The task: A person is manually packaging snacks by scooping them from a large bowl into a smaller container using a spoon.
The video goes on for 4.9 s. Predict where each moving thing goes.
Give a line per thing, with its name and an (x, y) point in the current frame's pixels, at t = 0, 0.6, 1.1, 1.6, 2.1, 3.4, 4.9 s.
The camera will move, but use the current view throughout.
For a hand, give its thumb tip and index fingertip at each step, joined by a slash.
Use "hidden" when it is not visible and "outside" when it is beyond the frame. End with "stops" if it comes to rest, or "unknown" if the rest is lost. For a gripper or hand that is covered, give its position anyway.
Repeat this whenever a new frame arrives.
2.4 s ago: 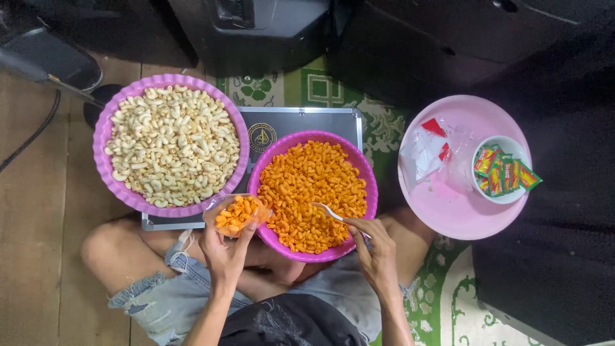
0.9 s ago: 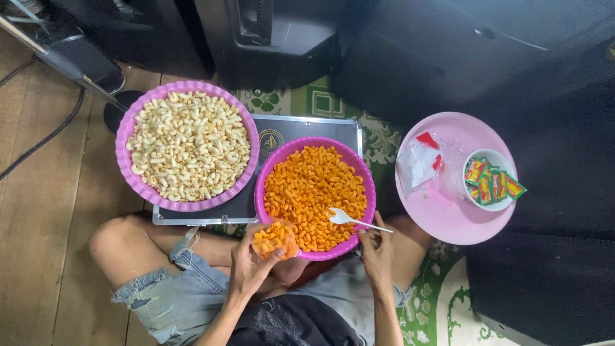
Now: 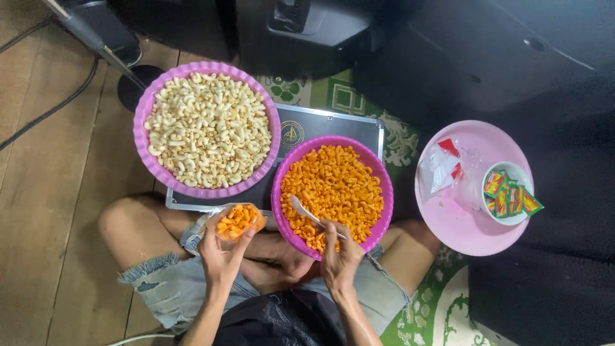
white plastic spoon: (310, 216) (342, 208) (305, 193) (301, 193) (306, 198) (304, 255) (317, 196)
small clear plastic bag of orange snacks: (238, 222) (240, 216) (236, 212) (236, 212) (243, 213) (288, 250) (237, 221)
left hand: (252, 232)/(229, 213) (254, 226)/(233, 207) (250, 221)/(229, 203) (251, 220)/(229, 202) (252, 225)/(229, 206) (295, 267)/(283, 234) (252, 231)/(229, 212)
right hand: (329, 228)/(324, 224) (366, 221)/(357, 217) (319, 214)/(314, 198) (315, 210)/(307, 201) (330, 203)/(320, 199) (347, 281)/(331, 266) (342, 199)/(334, 195)

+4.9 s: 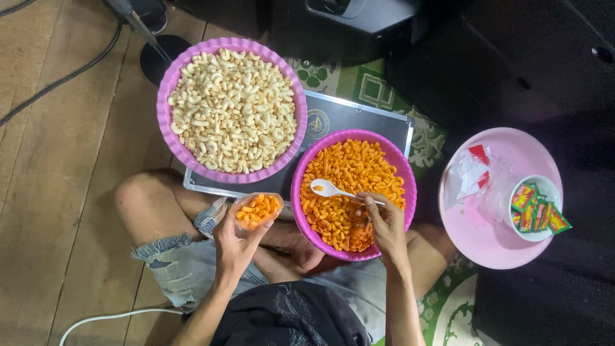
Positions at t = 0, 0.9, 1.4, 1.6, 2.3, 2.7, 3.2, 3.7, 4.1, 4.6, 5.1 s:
white plastic spoon: (341, 193) (348, 262) (353, 264) (344, 251) (332, 182) (333, 180) (333, 183) (374, 213) (357, 254) (377, 267) (402, 225)
small clear plastic bag of orange snacks: (258, 211) (311, 246) (310, 248) (302, 242) (263, 209) (263, 208) (264, 210) (298, 236) (323, 247) (327, 245) (295, 219)
left hand: (271, 223)/(250, 201) (320, 267)/(313, 229) (320, 270)/(312, 229) (313, 259)/(305, 222) (275, 221)/(255, 198) (276, 221)/(255, 199) (278, 222)/(257, 199) (307, 251)/(295, 220) (328, 268)/(322, 227) (334, 264)/(326, 227) (305, 232)/(288, 204)
right hand: (367, 199)/(358, 194) (380, 298)/(372, 283) (395, 301)/(382, 285) (384, 285)/(376, 268) (349, 199)/(339, 192) (357, 188)/(346, 184) (359, 187)/(349, 183) (411, 226)/(400, 218) (389, 288)/(383, 272) (408, 306)/(401, 293) (433, 248)/(424, 242)

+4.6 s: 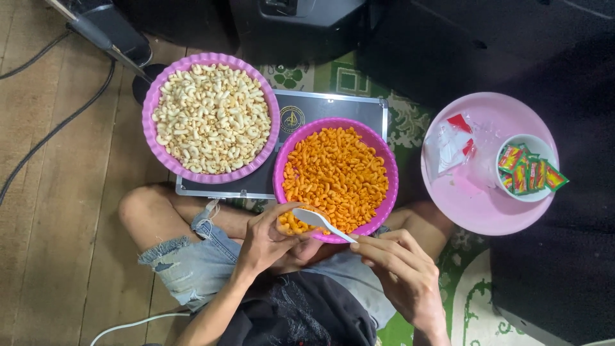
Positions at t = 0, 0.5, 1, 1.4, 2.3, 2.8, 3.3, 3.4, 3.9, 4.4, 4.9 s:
white plastic spoon: (327, 225) (362, 191) (325, 188) (308, 184) (369, 212) (377, 197) (352, 193) (364, 199) (367, 199) (365, 199) (359, 205)
small clear plastic bag of orange snacks: (299, 222) (270, 204) (225, 196) (236, 196) (252, 202) (257, 206) (258, 207) (261, 207) (271, 209) stops
left hand: (308, 239)/(296, 205) (281, 215)/(261, 190) (238, 198)/(210, 186) (250, 201)/(223, 185) (264, 210)/(242, 192) (271, 215)/(247, 194) (272, 217)/(247, 195) (272, 218)/(250, 197) (283, 223)/(262, 198) (288, 223)/(269, 197) (283, 224)/(265, 199)
right hand: (360, 257)/(351, 245) (395, 207)/(385, 202) (340, 193)/(332, 191) (322, 192)/(318, 192) (380, 217)/(375, 214) (390, 203)/(383, 196) (367, 220)/(358, 209) (376, 229)/(372, 212) (383, 226)/(380, 209) (384, 216)/(381, 207) (383, 214)/(374, 209)

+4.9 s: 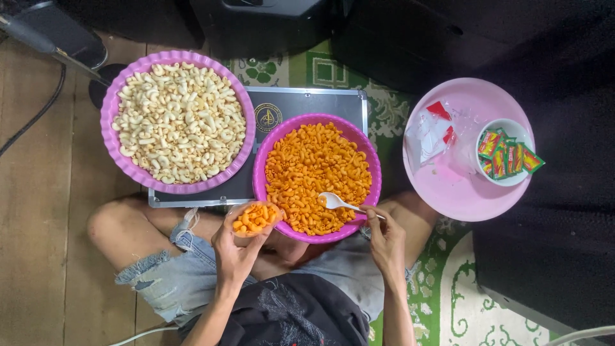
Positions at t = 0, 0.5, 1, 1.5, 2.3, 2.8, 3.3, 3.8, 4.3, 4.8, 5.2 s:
white plastic spoon: (346, 205) (358, 208) (353, 208) (343, 203) (348, 205) (365, 211) (328, 237) (323, 243) (345, 219) (337, 206) (338, 206)
small clear plastic bag of orange snacks: (255, 219) (268, 226) (274, 225) (276, 224) (275, 224) (285, 228) (291, 235) (288, 236) (286, 231) (223, 212) (238, 217)
left hand: (268, 232)/(247, 207) (282, 238)/(261, 212) (287, 238)/(268, 210) (287, 237)/(269, 210) (287, 235)/(271, 208) (291, 243)/(276, 213) (296, 250)/(282, 218) (297, 254)/(286, 221) (292, 253)/(285, 215) (239, 218)/(212, 199) (253, 230)/(235, 213)
right hand: (370, 212)/(361, 208) (383, 216)/(374, 212) (375, 217)/(368, 213) (363, 206)/(354, 204) (371, 210)/(363, 206) (399, 222)/(390, 216) (367, 264)/(356, 254) (363, 271)/(349, 258) (387, 246)/(381, 233) (355, 216)/(347, 211) (357, 211)/(349, 207)

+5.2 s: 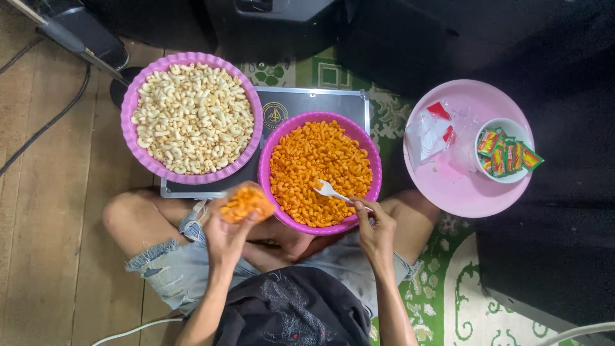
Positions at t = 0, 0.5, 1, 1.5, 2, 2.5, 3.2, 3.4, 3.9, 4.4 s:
white plastic spoon: (339, 196) (297, 205) (343, 190) (362, 205) (345, 193) (358, 168) (353, 196) (355, 195) (343, 194) (343, 194)
small clear plastic bag of orange snacks: (244, 205) (271, 225) (255, 215) (238, 192) (265, 206) (295, 222) (272, 209) (282, 218) (247, 217) (219, 187)
left hand: (258, 217)/(241, 201) (282, 239)/(270, 214) (269, 230)/(256, 207) (248, 202)/(229, 182) (279, 220)/(261, 197) (307, 238)/(297, 211) (287, 224)/(273, 198) (294, 233)/(280, 199) (265, 226)/(251, 202) (234, 197)/(217, 172)
right hand: (357, 201)/(350, 197) (314, 208)/(310, 207) (371, 190)/(362, 194) (381, 209)/(375, 209) (366, 192)/(358, 192) (365, 185)/(361, 176) (364, 207)/(359, 202) (360, 198)/(378, 181) (271, 218)/(265, 213) (239, 184)/(241, 185)

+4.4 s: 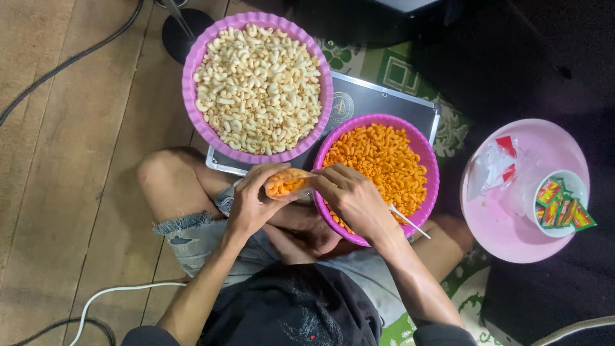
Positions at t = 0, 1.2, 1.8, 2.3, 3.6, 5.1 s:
small clear plastic bag of orange snacks: (288, 185) (292, 172) (297, 175) (297, 176) (295, 181) (297, 174)
left hand: (298, 196)/(288, 167) (273, 194)/(272, 180) (282, 200)/(278, 186) (284, 198)/(277, 183) (282, 200)/(273, 188) (282, 195)/(278, 181)
right hand: (314, 189)/(313, 189) (314, 191)/(313, 175) (317, 193)/(320, 178) (312, 191)/(320, 177) (315, 194)/(314, 179) (319, 190)/(323, 181)

